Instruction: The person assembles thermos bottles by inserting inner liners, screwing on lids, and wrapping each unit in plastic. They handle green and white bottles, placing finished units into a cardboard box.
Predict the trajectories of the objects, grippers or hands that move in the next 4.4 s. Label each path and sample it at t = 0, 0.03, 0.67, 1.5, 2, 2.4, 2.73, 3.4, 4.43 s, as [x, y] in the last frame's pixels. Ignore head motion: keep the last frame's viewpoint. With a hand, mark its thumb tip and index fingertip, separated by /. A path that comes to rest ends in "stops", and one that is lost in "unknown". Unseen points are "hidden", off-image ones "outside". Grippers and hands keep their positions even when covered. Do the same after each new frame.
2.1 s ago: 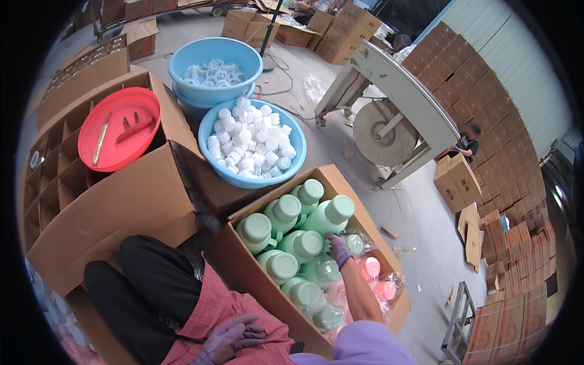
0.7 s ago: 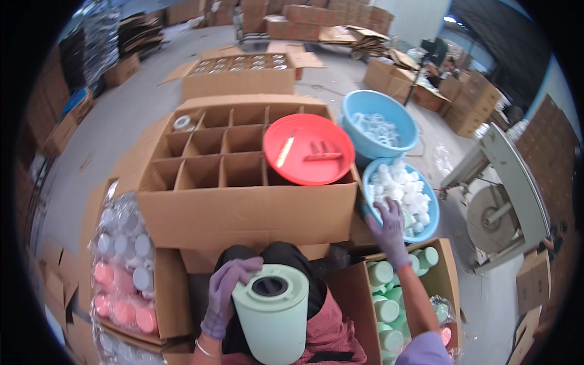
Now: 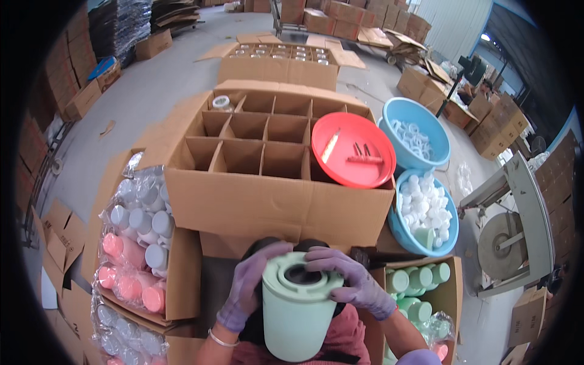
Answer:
green thermos body: [297, 319] [299, 321] [297, 297] [297, 297] [297, 297] [297, 297] [301, 332] [297, 329] [338, 357]
green screw-on thermos base: [302, 276] [305, 277] [278, 226] [224, 175] [217, 150] [240, 257] [231, 241] [289, 275] [378, 325]
silver glass liner: [221, 103] [221, 103] [221, 103] [230, 106] [269, 142] [312, 261] hidden hidden hidden
left hand: [233, 267]/[261, 259] [228, 269]/[255, 260] [263, 223]/[268, 213] [216, 188]/[208, 175] [258, 175]/[255, 146] [275, 269]/[277, 240] [211, 247]/[232, 237] [266, 296]/[282, 276] [302, 329]/[306, 324]
right hand: [340, 279]/[335, 255] [342, 275]/[338, 252] [306, 204]/[307, 187] [226, 110]/[232, 91] [270, 211]/[260, 168] [325, 262]/[332, 209] [290, 290]/[298, 277] [317, 265]/[296, 259] [369, 340]/[353, 314]

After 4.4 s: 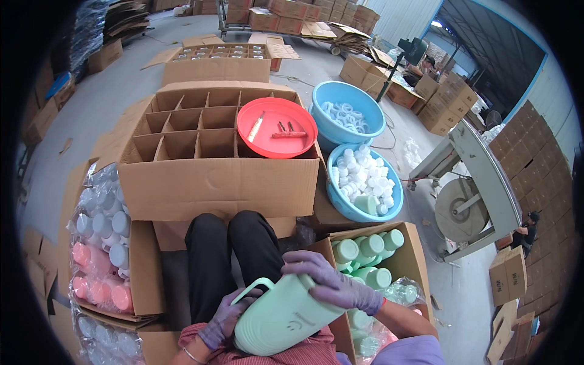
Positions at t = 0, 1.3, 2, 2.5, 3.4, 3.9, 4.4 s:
green thermos body: [285, 318] [283, 289] [276, 296] [220, 271] [223, 210] [220, 211] [229, 201]
green cup cap: [366, 204] [366, 204] [366, 204] [366, 204] [366, 204] [342, 213] [297, 228]
green screw-on thermos base: [315, 278] [327, 264] [297, 253] [205, 235] hidden hidden hidden
white stopper: hidden hidden hidden hidden [299, 217] [281, 219] hidden
left hand: [253, 298]/[258, 295] [250, 266]/[255, 263] [233, 280]/[239, 278] [189, 289]/[196, 285] [213, 250]/[219, 249] [209, 249]/[217, 249] [204, 248]/[212, 238]
right hand: [309, 295]/[288, 270] [324, 255]/[308, 230] [293, 282]/[278, 235] [327, 196]/[324, 188] [293, 220]/[298, 208] [350, 198]/[368, 186] [280, 252]/[305, 211]

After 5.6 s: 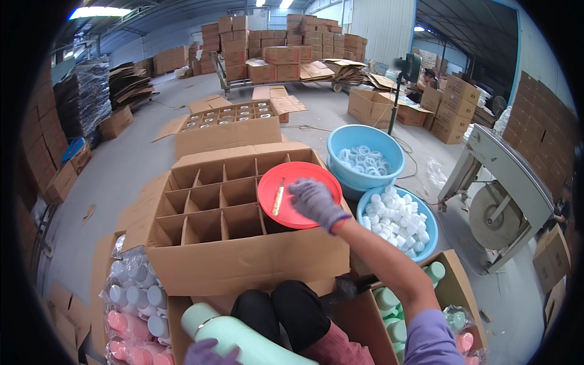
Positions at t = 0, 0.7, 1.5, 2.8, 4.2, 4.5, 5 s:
green thermos body: [251, 347] [229, 334] [281, 363] [278, 349] [278, 362] outside [439, 299]
green cup cap: [198, 320] [230, 321] [255, 321] [267, 319] [293, 304] [353, 339] [462, 271]
green screw-on thermos base: hidden [266, 324] hidden hidden hidden outside hidden
red two-pronged wrench: hidden [288, 328] [310, 189] stops
clear plastic bag: hidden hidden hidden [268, 179] [297, 330] [322, 359] [455, 282]
left hand: [233, 362]/[236, 346] [216, 307]/[221, 304] outside [247, 241]/[244, 230] outside outside outside
right hand: [291, 199]/[291, 192] [279, 331]/[277, 320] [327, 238]/[331, 237] [344, 162]/[344, 149] outside outside [459, 296]/[459, 292]

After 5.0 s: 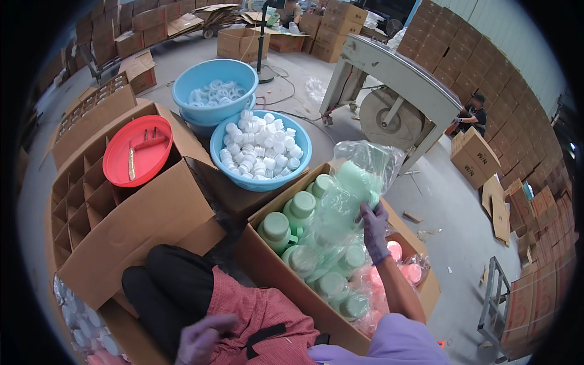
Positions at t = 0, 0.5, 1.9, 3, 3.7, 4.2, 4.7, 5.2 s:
green thermos body: [338, 214] [350, 199] [344, 215] stops
green cup cap: [356, 179] [369, 173] [363, 213] hidden hidden hidden hidden hidden
clear plastic bag: [354, 192] [362, 186] [356, 215] hidden hidden hidden hidden hidden
cardboard divider grid: [87, 192] [87, 192] [87, 192] [74, 159] hidden hidden hidden hidden
large open cardboard box: [123, 205] [123, 205] [123, 205] [123, 205] [123, 205] [114, 203] [129, 210] [38, 229]
left hand: [210, 328]/[227, 322] [100, 247]/[108, 225] [237, 178]/[241, 178] [48, 207]/[41, 189] unknown
right hand: [360, 207]/[360, 202] [360, 208]/[362, 205] [347, 242]/[354, 243] [119, 135]/[126, 131] unknown

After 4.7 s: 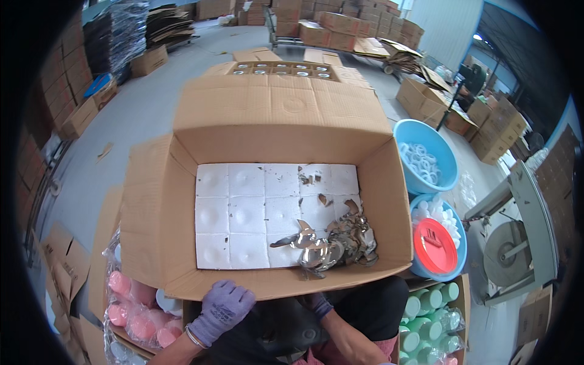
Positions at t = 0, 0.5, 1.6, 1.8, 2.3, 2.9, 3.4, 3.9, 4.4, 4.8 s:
large open cardboard box: [283, 205] [170, 149] hidden hidden hidden hidden hidden hidden hidden hidden
green thermos body: [420, 327] [420, 327] [420, 327] [420, 327] [410, 328] [413, 328] [415, 327] [327, 292] [281, 358] [283, 348]
green cup cap: [431, 330] [431, 330] [431, 330] [431, 330] [425, 330] [444, 307] [390, 301] [351, 293] [325, 285] [349, 309]
left hand: [251, 304]/[247, 301] [122, 274]/[107, 264] [233, 276]/[231, 260] [226, 280]/[223, 268] [252, 281]/[248, 267] [432, 316]/[429, 304] [402, 265]/[402, 265] [321, 266]/[325, 236] [237, 327]/[253, 341] [242, 325]/[259, 331]
right hand: [304, 288]/[299, 286] [225, 223]/[213, 219] [355, 290]/[355, 284] [381, 308]/[379, 302] [413, 331]/[436, 323] [427, 320]/[464, 290] [417, 334]/[425, 331] outside [321, 298]/[323, 290] [347, 309]/[350, 307]

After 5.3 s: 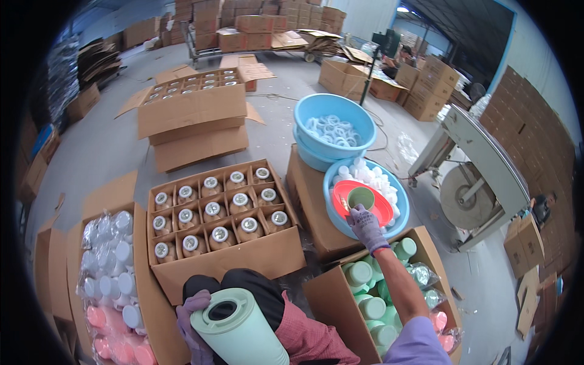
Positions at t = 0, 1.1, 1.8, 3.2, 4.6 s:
red plastic basin: [362, 204] [210, 213] stops
green thermos body: [242, 333] [246, 328] [239, 317] hidden [250, 320]
green cup cap: [360, 199] [204, 210] stops
green screw-on thermos base: [223, 310] [235, 306] [228, 299] [203, 262] [205, 218]
left hand: [179, 306]/[207, 308] [183, 319]/[201, 311] [188, 303]/[197, 292] [194, 270]/[185, 257] [242, 242]/[244, 226]
right hand: [346, 218]/[352, 217] [259, 299]/[241, 287] [252, 304]/[238, 284] [212, 235]/[199, 248] [247, 273]/[233, 233]

